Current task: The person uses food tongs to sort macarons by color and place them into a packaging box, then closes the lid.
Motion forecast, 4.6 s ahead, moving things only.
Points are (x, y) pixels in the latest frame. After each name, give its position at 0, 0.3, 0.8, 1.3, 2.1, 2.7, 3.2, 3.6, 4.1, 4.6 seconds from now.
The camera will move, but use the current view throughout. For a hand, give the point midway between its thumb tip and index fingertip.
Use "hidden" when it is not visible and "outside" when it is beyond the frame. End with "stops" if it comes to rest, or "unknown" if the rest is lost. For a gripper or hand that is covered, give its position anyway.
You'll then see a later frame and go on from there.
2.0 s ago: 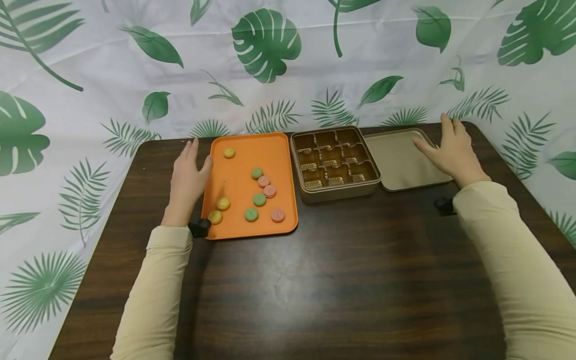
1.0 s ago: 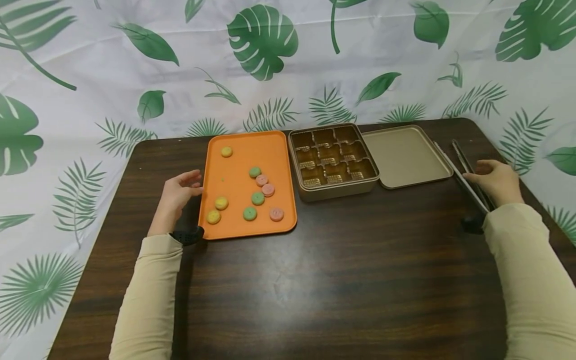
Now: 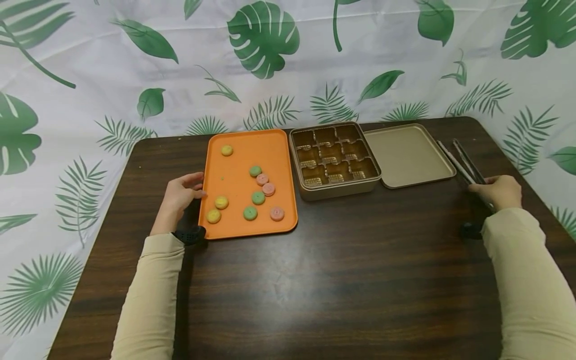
metal food tongs: (469, 171) (478, 160) (453, 126) (383, 135) (320, 207) (319, 212) (318, 201) (328, 159) (347, 142) (342, 147)
pink macaron: (277, 213) (277, 213) (277, 213) (277, 213) (277, 213) (277, 213) (278, 199) (289, 148) (312, 130) (307, 136)
right hand: (482, 185) (489, 175) (464, 140) (400, 148) (342, 209) (338, 214) (341, 202) (353, 165) (367, 150) (361, 154)

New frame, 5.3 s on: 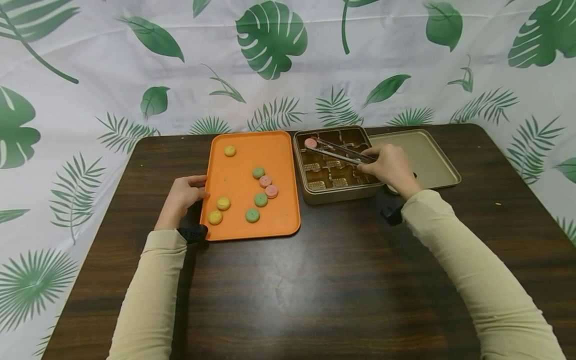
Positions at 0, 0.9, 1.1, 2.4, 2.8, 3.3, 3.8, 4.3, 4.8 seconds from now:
metal food tongs: (344, 153) (329, 157) (317, 168) (304, 188) (304, 188) (307, 182) (321, 166) (345, 160) (349, 161)
pink macaron: (272, 191) (272, 191) (272, 191) (272, 191) (271, 192) (270, 183) (283, 161) (309, 154) (313, 156)
right hand: (363, 160) (351, 165) (341, 173) (322, 187) (320, 188) (325, 183) (341, 168) (367, 166) (369, 168)

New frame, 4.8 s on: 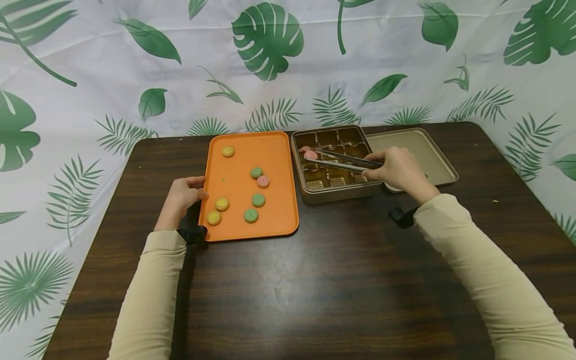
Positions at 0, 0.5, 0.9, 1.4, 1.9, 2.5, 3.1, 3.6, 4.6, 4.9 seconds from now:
metal food tongs: (346, 160) (342, 158) (323, 155) (303, 172) (297, 177) (297, 175) (317, 155) (342, 163) (358, 178) (355, 175)
pink macaron: (263, 181) (263, 181) (263, 181) (263, 181) (263, 181) (261, 178) (279, 150) (302, 159) (315, 182) (315, 184)
right hand: (366, 167) (364, 164) (345, 160) (321, 172) (310, 176) (309, 176) (342, 160) (367, 168) (381, 180) (377, 179)

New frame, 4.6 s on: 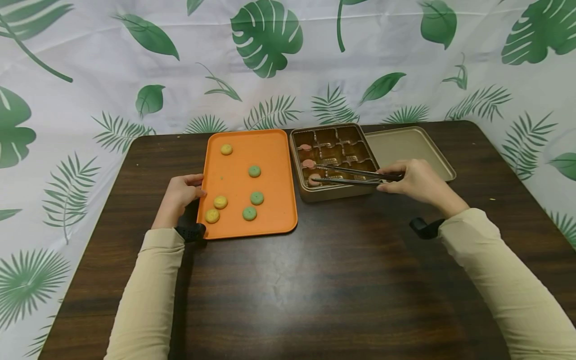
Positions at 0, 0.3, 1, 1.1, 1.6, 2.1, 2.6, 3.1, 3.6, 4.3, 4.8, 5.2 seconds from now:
metal food tongs: (356, 176) (354, 173) (306, 189) (300, 195) (290, 208) (289, 211) (289, 210) (298, 185) (328, 150) (356, 147) stops
green macaron: (249, 213) (249, 213) (249, 213) (249, 213) (249, 213) (249, 213) (250, 213) (257, 183) (288, 140) (323, 134) (326, 137) (326, 139)
right hand: (379, 179) (375, 177) (330, 189) (324, 195) (309, 207) (308, 210) (307, 210) (320, 187) (351, 157) (374, 156) stops

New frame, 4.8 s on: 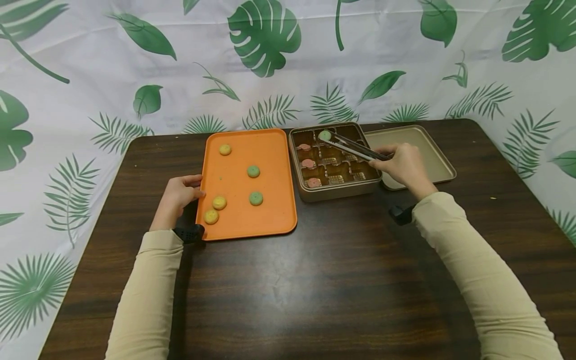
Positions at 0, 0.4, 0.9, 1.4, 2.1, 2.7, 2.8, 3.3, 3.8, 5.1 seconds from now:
metal food tongs: (356, 148) (353, 146) (327, 151) (296, 183) (292, 199) (294, 198) (295, 196) (315, 170) (352, 159) (356, 154)
green macaron: (256, 198) (256, 198) (256, 198) (256, 198) (256, 198) (257, 199) (256, 196) (275, 164) (314, 147) (330, 161)
right hand: (374, 158) (372, 154) (350, 159) (319, 185) (310, 200) (312, 199) (313, 197) (339, 176) (372, 167) (377, 164)

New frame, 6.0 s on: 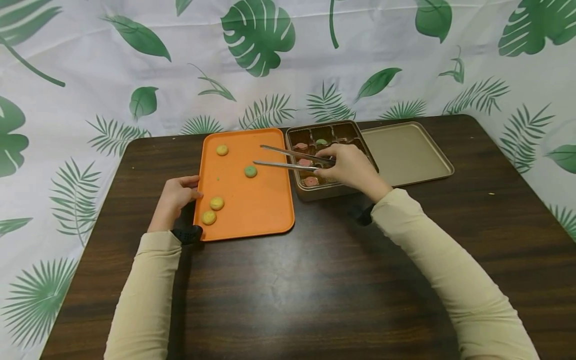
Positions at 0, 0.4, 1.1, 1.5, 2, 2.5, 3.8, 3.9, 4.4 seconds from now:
metal food tongs: (294, 160) (286, 172) (280, 176) (280, 174) (291, 155) (337, 158) (380, 174) (379, 173) (349, 149)
green macaron: (250, 171) (250, 171) (249, 175) (245, 173) (251, 149) (295, 149) (334, 173) (332, 179) (332, 179)
right hand: (318, 166) (302, 174) (296, 179) (296, 177) (317, 162) (362, 165) (402, 180) (402, 179) (375, 156)

